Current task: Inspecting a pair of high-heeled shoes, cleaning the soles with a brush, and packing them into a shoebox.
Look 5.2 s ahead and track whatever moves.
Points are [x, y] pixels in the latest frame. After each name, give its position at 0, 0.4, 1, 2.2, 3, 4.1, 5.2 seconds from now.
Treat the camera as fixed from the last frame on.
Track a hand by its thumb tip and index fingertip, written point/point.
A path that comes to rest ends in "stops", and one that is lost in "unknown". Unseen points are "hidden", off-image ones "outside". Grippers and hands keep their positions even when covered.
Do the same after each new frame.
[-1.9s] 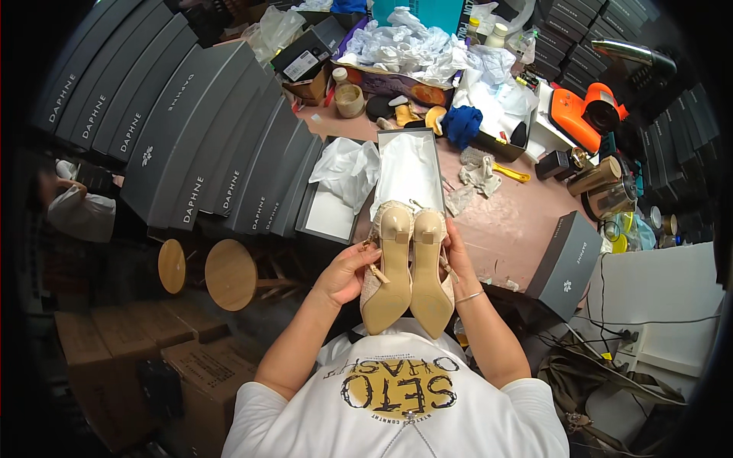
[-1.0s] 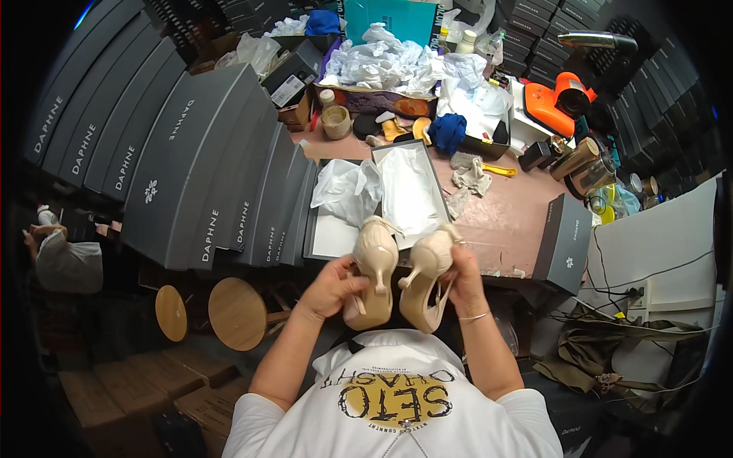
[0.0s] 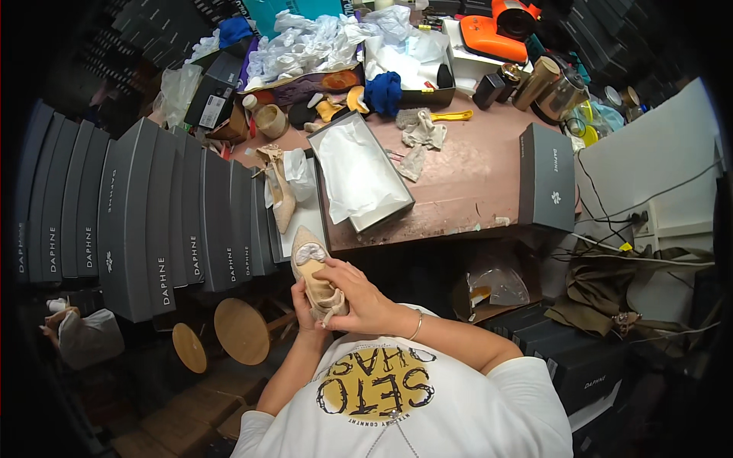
beige high-heeled shoe: [317, 278] [313, 290] [334, 258] [369, 208] [443, 214] [424, 216] [391, 217]
white dust bag: [357, 174] [357, 174] [357, 174] [357, 174] [367, 183] [366, 201] [364, 169]
left hand: [300, 276]/[325, 264] [300, 281]/[323, 278] [318, 246]/[345, 248] [371, 210]/[384, 210] [351, 143]/[347, 137] [355, 237]/[347, 230] [344, 183]/[345, 173]
right hand: [327, 323]/[321, 283] [318, 345]/[314, 303] [385, 286]/[381, 279] [385, 265]/[385, 224] [470, 235]/[458, 233] [467, 210]/[446, 212] [414, 232]/[427, 225]

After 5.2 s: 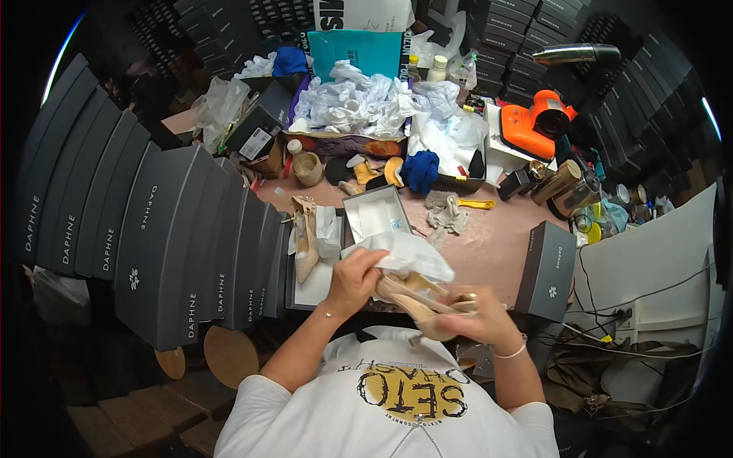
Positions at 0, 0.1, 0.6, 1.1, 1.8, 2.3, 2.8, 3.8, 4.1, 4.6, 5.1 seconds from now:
beige high-heeled shoe: [419, 305] [393, 298] [439, 300] hidden hidden hidden hidden hidden hidden hidden hidden
beige high-heeled shoe: [305, 240] [305, 240] [305, 240] [305, 240] [305, 240] [305, 240] [305, 240] [307, 231] [321, 247] [391, 298] [383, 286]
white dust bag: [401, 254] [378, 240] [394, 248] [427, 268] [387, 240] [473, 299] [416, 222] [380, 238] [348, 235] stops
white foam divider: hidden hidden hidden hidden hidden [399, 283] [345, 154] [330, 215] stops
left hand: [380, 263]/[383, 254] [389, 251]/[392, 240] [415, 288]/[426, 274] [467, 323]/[483, 309] [367, 249]/[377, 244] [401, 293]/[414, 284] [330, 173]/[321, 171] [315, 246]/[312, 247] [324, 276]/[321, 272] [363, 308]/[364, 298] [328, 231]/[321, 228]
right hand: [438, 322]/[447, 316] [397, 331]/[409, 311] [454, 288]/[445, 278] [467, 280]/[456, 265] [399, 289]/[403, 265] [474, 311]/[475, 296] [414, 262]/[418, 245] [386, 273]/[393, 251] [359, 247]/[363, 209] [410, 316]/[408, 283] [395, 330]/[408, 311]

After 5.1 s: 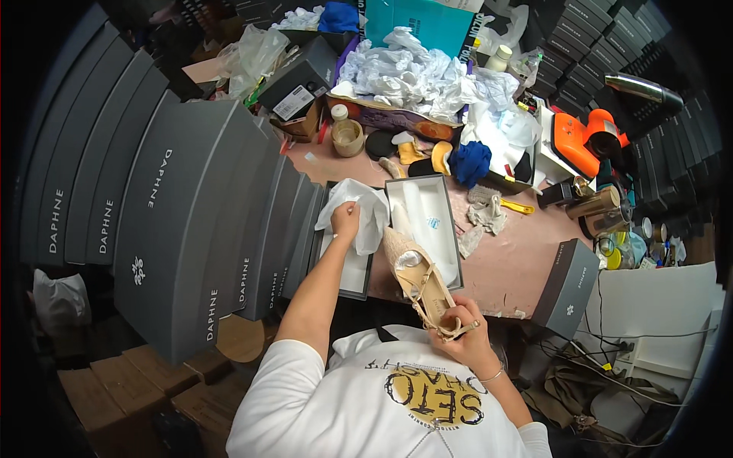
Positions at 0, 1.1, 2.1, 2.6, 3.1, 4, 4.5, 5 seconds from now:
beige high-heeled shoe: [421, 284] [445, 278] hidden hidden hidden hidden hidden hidden
white dust bag: [360, 214] [382, 242] [400, 244] [423, 226] [420, 238] hidden hidden hidden
gray shoebox base: [425, 234] [425, 234] [425, 234] [425, 234] [422, 240] [422, 303] [419, 278] [419, 276]
gray shoebox lid: [350, 250] [350, 250] [350, 250] [350, 250] [360, 233] [420, 250] [423, 233] [425, 235]
left hand: [359, 208]/[351, 203] [412, 267]/[418, 251] [379, 272]/[373, 247] [418, 225]/[410, 209] [364, 275]/[359, 275] [383, 269]/[396, 273] [374, 226]/[403, 240] [376, 219]/[406, 232]
right hand: [430, 334]/[447, 316] [484, 268]/[456, 263] [411, 321]/[410, 290] [432, 257]/[448, 222] [441, 261]/[452, 237] [468, 256]/[449, 252] [477, 243]/[446, 243] [475, 248]/[450, 245]

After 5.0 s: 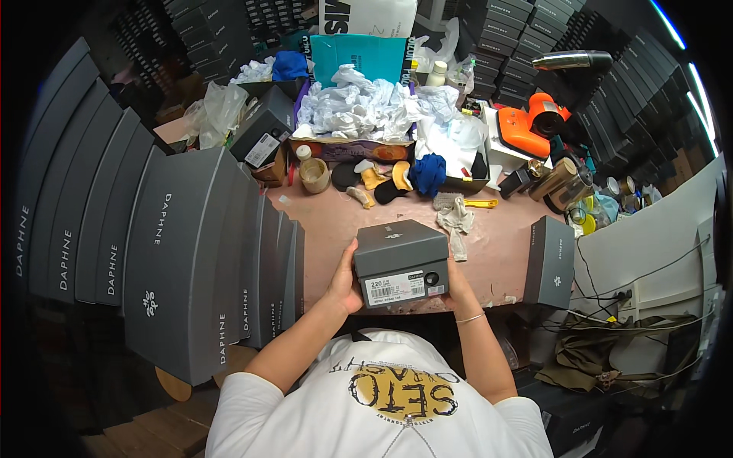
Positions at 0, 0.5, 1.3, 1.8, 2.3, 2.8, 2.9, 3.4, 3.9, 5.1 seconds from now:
gray shoebox base: [402, 281] [408, 263] [405, 265] [405, 268] [405, 273] [403, 275] [403, 275] [403, 280] [416, 317] [551, 266]
gray shoebox lid: [399, 242] [402, 232] [398, 236] [398, 237] [399, 241] [398, 241] [398, 242] [398, 246] [417, 271] [574, 260]
gray shoebox base: [240, 263] [240, 263] [240, 263] [240, 263] [240, 263] [240, 263] [240, 263] [240, 263] [240, 263] [254, 338]
gray shoebox lid: [172, 259] [172, 259] [172, 259] [172, 259] [172, 259] [172, 259] [172, 259] [172, 259] [172, 259] [216, 244]
left hand: [353, 237]/[382, 245] [349, 230]/[363, 233] [353, 232]/[371, 235] [351, 229]/[374, 234] [359, 226]/[384, 235] [361, 228]/[385, 236] [362, 228]/[385, 237] [362, 235]/[386, 242] [392, 295]/[389, 282] [186, 339]/[174, 322]
right hand: [447, 245]/[425, 249] [436, 275]/[448, 228] [434, 281]/[437, 221] [435, 278]/[438, 225] [436, 284]/[439, 231] [436, 285]/[439, 233] [436, 286]/[439, 233] [439, 290]/[440, 241] [478, 286]/[454, 265] [263, 238]/[269, 202]

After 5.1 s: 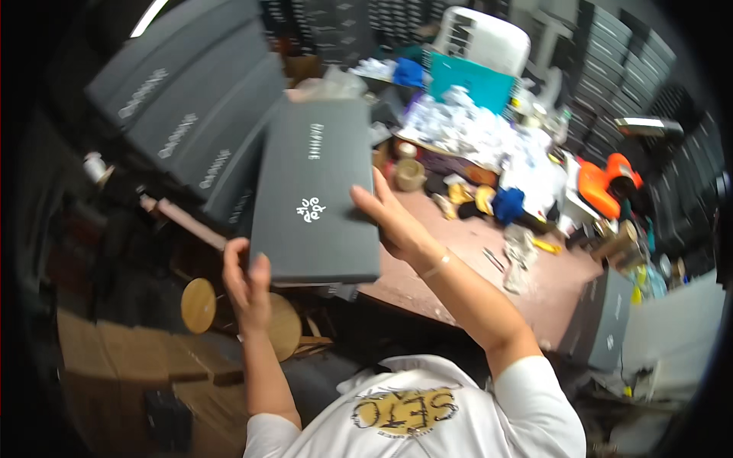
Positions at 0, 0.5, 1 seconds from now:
gray shoebox base: [318, 279] [456, 281] [464, 258]
gray shoebox lid: [316, 189] [456, 273] [405, 264]
left hand: [254, 258]/[244, 243] [435, 278]/[433, 276] [385, 240]/[366, 226]
right hand: [362, 195]/[368, 175] [477, 275]/[475, 280] [452, 276]/[461, 254]

